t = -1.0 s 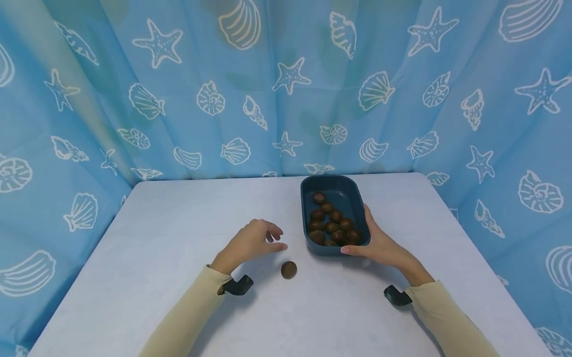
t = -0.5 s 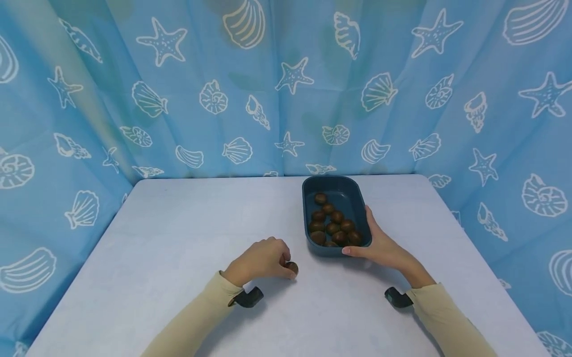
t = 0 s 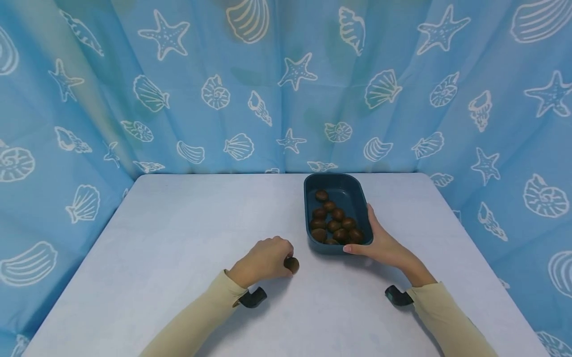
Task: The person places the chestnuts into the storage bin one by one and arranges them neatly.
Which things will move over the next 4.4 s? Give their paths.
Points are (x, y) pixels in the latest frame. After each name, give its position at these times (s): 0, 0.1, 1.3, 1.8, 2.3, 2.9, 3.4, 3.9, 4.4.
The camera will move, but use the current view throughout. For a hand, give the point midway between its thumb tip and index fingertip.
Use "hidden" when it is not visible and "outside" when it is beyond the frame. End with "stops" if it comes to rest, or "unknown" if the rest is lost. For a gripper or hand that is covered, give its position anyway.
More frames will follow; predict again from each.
brown chestnut: (292, 265) (292, 264) (280, 217) (294, 193) (314, 185) (323, 193) (321, 198) stops
left hand: (294, 266) (293, 265) (285, 218) (297, 196) (315, 187) (326, 194) (324, 201) stops

